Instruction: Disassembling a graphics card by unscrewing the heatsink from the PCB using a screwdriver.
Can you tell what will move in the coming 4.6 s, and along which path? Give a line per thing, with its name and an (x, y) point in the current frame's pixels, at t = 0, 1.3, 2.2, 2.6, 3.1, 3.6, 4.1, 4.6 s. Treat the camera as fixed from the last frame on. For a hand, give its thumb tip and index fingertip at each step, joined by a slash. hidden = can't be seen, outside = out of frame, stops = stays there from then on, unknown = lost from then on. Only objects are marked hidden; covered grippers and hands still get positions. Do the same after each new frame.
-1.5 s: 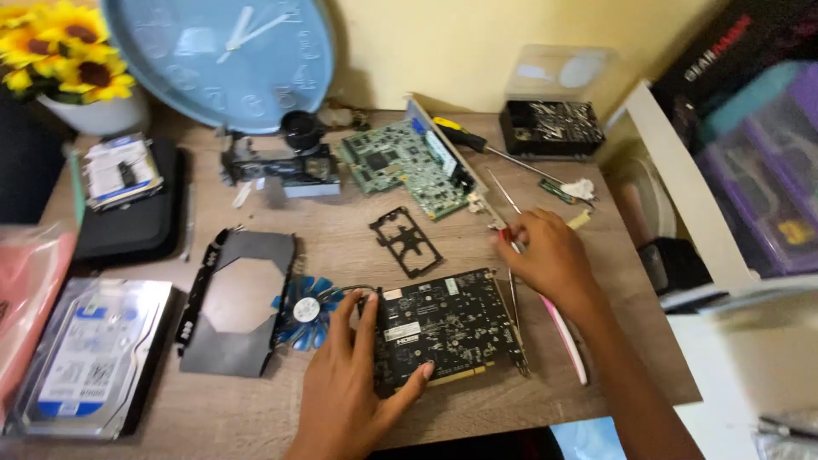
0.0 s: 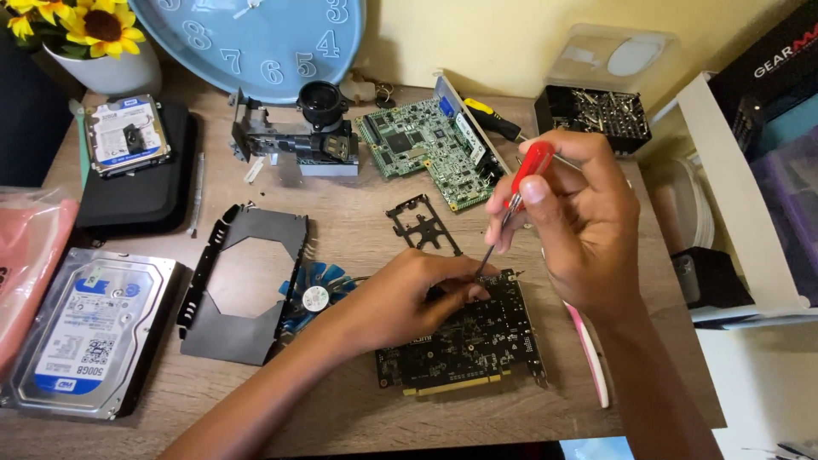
red-handled screwdriver: (513, 204) hidden (517, 236) (502, 231) (509, 238) (515, 247) (520, 231) (519, 233)
left hand: (474, 296)/(500, 275) (549, 191)/(521, 229) (493, 269)/(511, 261) (487, 264)/(500, 252) (491, 270)/(501, 263) (505, 278)/(503, 266) (492, 274)/(507, 270) (495, 291)/(511, 278)
right hand: (525, 184)/(522, 162) (528, 274)/(550, 293) (483, 279)/(487, 277) (460, 290)/(463, 259) (463, 289)/(477, 289) (463, 288)/(486, 290) (530, 224)/(495, 185) (493, 233)/(502, 207)

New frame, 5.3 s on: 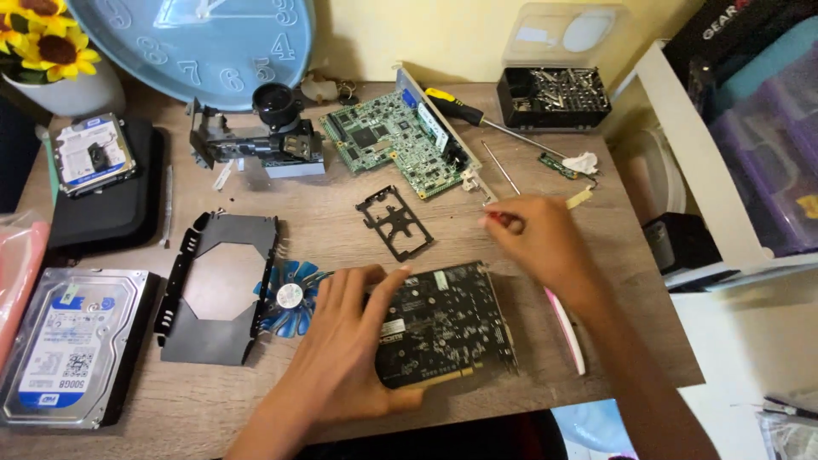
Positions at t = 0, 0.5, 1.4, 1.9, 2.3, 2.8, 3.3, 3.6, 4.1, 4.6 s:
red-handled screwdriver: (504, 224) (486, 262) (486, 262) (486, 262) (486, 262) (486, 262) (486, 262) (486, 262) (486, 262) (497, 266)
black graphics card: (437, 326) (438, 304) (404, 313) (409, 308) (420, 302) stops
pink and white toothbrush: (557, 307) (546, 287) (429, 295) (424, 298) (462, 366) (481, 387) (526, 372) (579, 316) (553, 271) (548, 272)
left hand: (427, 398)/(405, 269) (448, 363)/(393, 275) (402, 379)/(353, 368) (402, 374)/(352, 378) (403, 377)/(354, 391) (401, 379)/(351, 391) (400, 381)/(351, 393) (399, 379)/(348, 395) (400, 380)/(347, 399) (402, 384)/(353, 341)
right hand: (486, 228)/(484, 211) (514, 259)/(531, 260) (426, 306)/(417, 296) (419, 312)/(413, 312) (466, 374)/(456, 376) (477, 395)/(469, 391) (514, 383)/(521, 385) (577, 325)/(571, 320) (557, 283)/(559, 272) (477, 241)/(491, 236)

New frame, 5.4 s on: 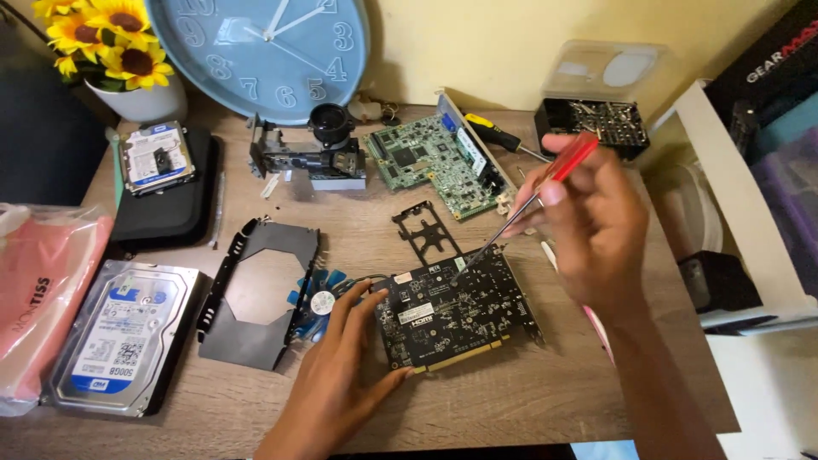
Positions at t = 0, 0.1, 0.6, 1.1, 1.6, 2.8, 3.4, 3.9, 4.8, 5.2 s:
red-handled screwdriver: (534, 198) (523, 200) (516, 187) (447, 211) (442, 140) (488, 87) (479, 99) (454, 109) (470, 129) (448, 129)
left hand: (410, 377)/(387, 292) (409, 374)/(386, 295) (410, 373)/(380, 291) (418, 318)/(403, 258) (476, 199)/(502, 179) (480, 178)/(490, 171) (491, 190)/(504, 176) (469, 213)/(505, 186) (480, 209)/(494, 183) (507, 199)/(455, 212)
right hand: (548, 188)/(543, 151) (540, 194)/(538, 154) (554, 192)/(549, 162) (455, 250)/(457, 233) (471, 257)/(464, 255) (479, 226)/(467, 223) (468, 240)/(451, 210) (479, 239)/(480, 240) (471, 244)/(477, 232) (473, 251)/(486, 242)

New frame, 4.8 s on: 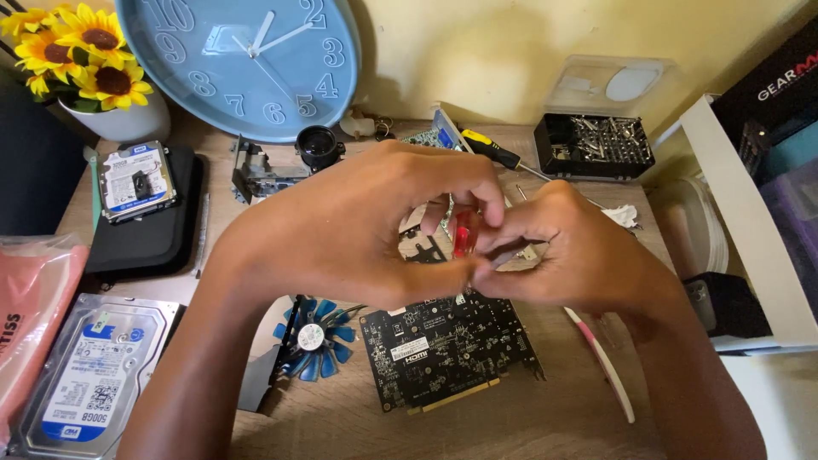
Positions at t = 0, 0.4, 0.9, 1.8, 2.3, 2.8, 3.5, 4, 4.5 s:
red-handled screwdriver: (463, 244) (446, 236) (472, 241) (486, 236) (495, 260) (485, 260) (578, 213) (596, 207) (543, 209)
black graphics card: (445, 348) (445, 348) (445, 348) (450, 355) (457, 359) (454, 361) (457, 351) stops
small heatsink screw: hidden hidden hidden hidden hidden hidden hidden (424, 284) (372, 245)
left hand: (477, 272)/(493, 240) (507, 256)/(450, 268) (463, 263)/(461, 256) (447, 333)/(435, 317) (454, 328)/(459, 313) (455, 329)/(448, 325) (454, 319)/(452, 320) (425, 312)/(424, 293) (368, 251)/(371, 256)
right hand: (468, 291)/(474, 279) (470, 298)/(484, 290) (473, 283)/(464, 285) (466, 294)/(447, 281) (466, 304)/(460, 290) (477, 306)/(454, 297) (520, 275)/(507, 260) (532, 267)/(522, 253) (505, 276)/(495, 265)

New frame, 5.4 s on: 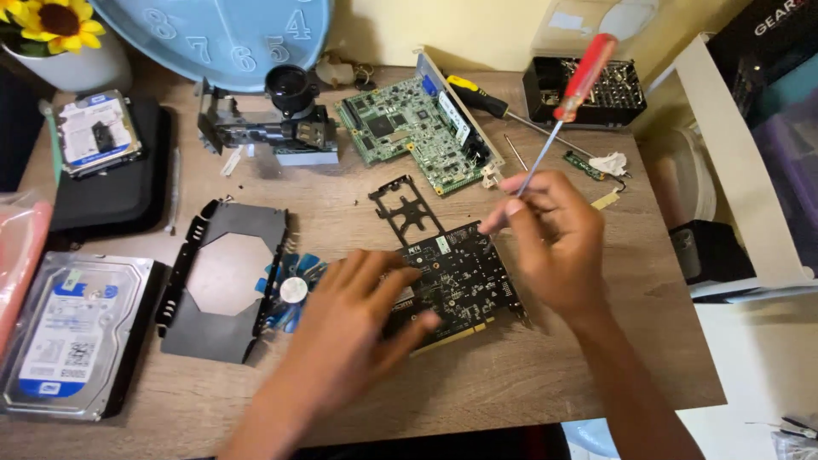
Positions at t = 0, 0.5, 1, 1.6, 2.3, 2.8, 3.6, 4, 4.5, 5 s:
red-handled screwdriver: (557, 128) (553, 234) (536, 275) (487, 281) (492, 275) (488, 286) (489, 281) (493, 278) (492, 285) (553, 238)
pink and white toothbrush: (573, 285) (570, 288) (541, 290) (490, 292) (496, 289) (490, 298) (493, 295) (491, 293) (492, 305) (549, 264)
left hand: (439, 318)/(423, 273) (452, 355)/(434, 264) (450, 355)/(423, 269) (453, 358)/(410, 270) (450, 358)/(407, 280) stops
right hand: (510, 201)/(500, 195) (550, 265)/(565, 270) (556, 308)/(545, 292) (515, 302)/(496, 303) (515, 295)/(505, 304) (508, 305)/(497, 312) (519, 308)/(503, 314) (512, 305)/(497, 309) (517, 320)/(499, 322) (565, 277)/(562, 266)

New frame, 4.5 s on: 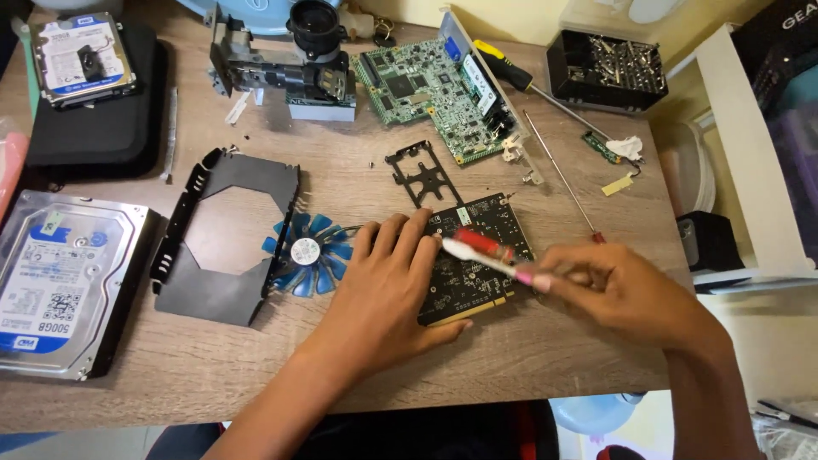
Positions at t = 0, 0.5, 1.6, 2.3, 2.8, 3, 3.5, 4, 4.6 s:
red-handled screwdriver: (518, 258) (585, 214) (578, 232) (655, 200) (544, 336) (539, 352) (458, 175) (395, 126) (397, 127)
pink and white toothbrush: (524, 276) (588, 237) (597, 261) (614, 264) (614, 264) (614, 264) (614, 264) (614, 264) hidden
small dark screw: hidden (599, 321) (599, 321) (599, 321) (557, 307) (554, 311) (481, 224) (406, 136) hidden
left hand: (472, 327)/(436, 243) (478, 331)/(434, 243) (461, 336)/(428, 223) (462, 333)/(429, 220) (444, 318)/(412, 188) (414, 267)/(378, 176) (438, 287)/(402, 232) (407, 240)/(393, 211) (362, 168)/(363, 165)
right hand: (542, 294)/(522, 295) (594, 253)/(591, 243) (597, 265)/(600, 272) (649, 250)/(636, 235) (540, 325)/(540, 307) (545, 322)/(544, 317) (457, 183)/(463, 202) (428, 144)/(418, 140) (426, 138)/(421, 141)

